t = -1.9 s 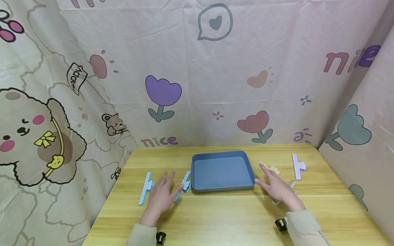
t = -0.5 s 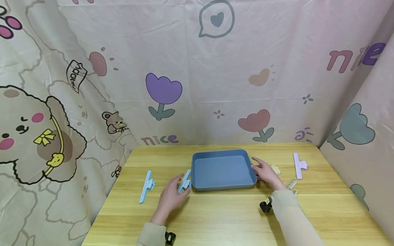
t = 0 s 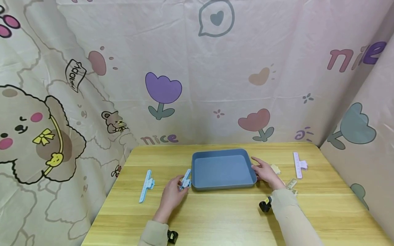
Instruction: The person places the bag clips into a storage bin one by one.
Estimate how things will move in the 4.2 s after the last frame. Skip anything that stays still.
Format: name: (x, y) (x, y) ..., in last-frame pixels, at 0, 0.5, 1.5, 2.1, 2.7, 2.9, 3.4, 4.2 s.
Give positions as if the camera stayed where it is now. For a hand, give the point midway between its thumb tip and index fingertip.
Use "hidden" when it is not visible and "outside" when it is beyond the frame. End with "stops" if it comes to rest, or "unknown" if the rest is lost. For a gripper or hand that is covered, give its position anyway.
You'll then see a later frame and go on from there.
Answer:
light blue bag clip: (184, 182) (184, 183) (180, 181) (176, 179) (173, 177) (172, 175) (169, 172) (174, 167)
left hand: (182, 184) (182, 185) (177, 185) (170, 184) (168, 181) (166, 180) (163, 175) (163, 171)

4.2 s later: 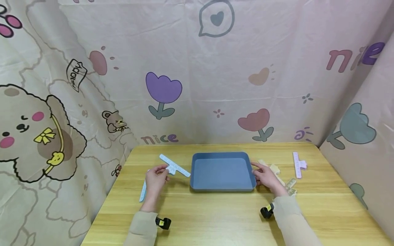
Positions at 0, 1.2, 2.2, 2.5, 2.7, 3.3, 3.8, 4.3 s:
light blue bag clip: (174, 167) (214, 172) (230, 178) (232, 179) (232, 179) (237, 177) stops
left hand: (163, 170) (204, 168) (222, 174) (224, 179) (224, 179) (228, 175) (219, 173) (196, 172)

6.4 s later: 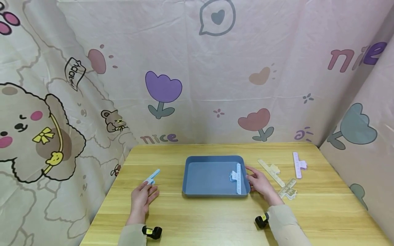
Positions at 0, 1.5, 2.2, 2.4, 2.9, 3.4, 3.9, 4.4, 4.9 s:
light blue bag clip: (148, 181) (150, 182) (150, 180) (151, 178) (156, 173) (161, 170) (168, 170) (180, 169) (196, 168)
left hand: (142, 186) (143, 187) (143, 185) (143, 183) (146, 177) (150, 174) (156, 173) (168, 169) (184, 167)

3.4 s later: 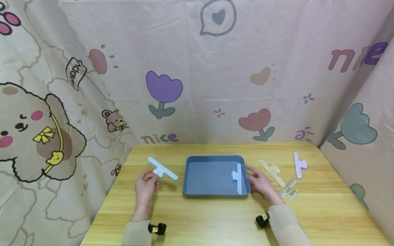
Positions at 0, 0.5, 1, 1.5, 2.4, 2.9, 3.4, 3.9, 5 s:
light blue bag clip: (162, 169) (169, 169) (180, 168) (196, 168) (219, 175) (224, 177) (229, 177) stops
left hand: (151, 174) (157, 173) (168, 169) (185, 167) (210, 172) (217, 174) (220, 175) (220, 176) (181, 167)

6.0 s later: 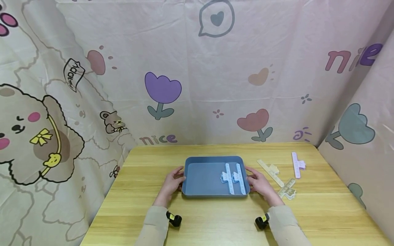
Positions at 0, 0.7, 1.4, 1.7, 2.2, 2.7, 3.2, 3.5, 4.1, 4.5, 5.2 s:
right hand: (244, 174) (243, 176) (243, 177) (243, 176) (248, 177) (274, 178) (297, 185) (297, 192) (293, 193) stops

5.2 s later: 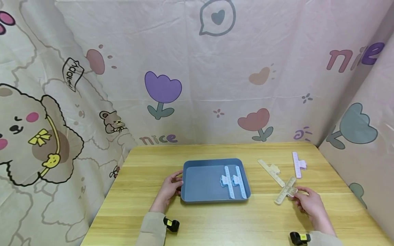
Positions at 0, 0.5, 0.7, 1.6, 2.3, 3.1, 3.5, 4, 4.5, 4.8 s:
translucent amber bag clip: (286, 191) (276, 183) (264, 179) (222, 177) (202, 180) (193, 184) (190, 183) stops
right hand: (294, 193) (283, 182) (269, 178) (223, 173) (202, 176) (191, 182) (189, 180) (188, 182) (191, 180) (204, 174)

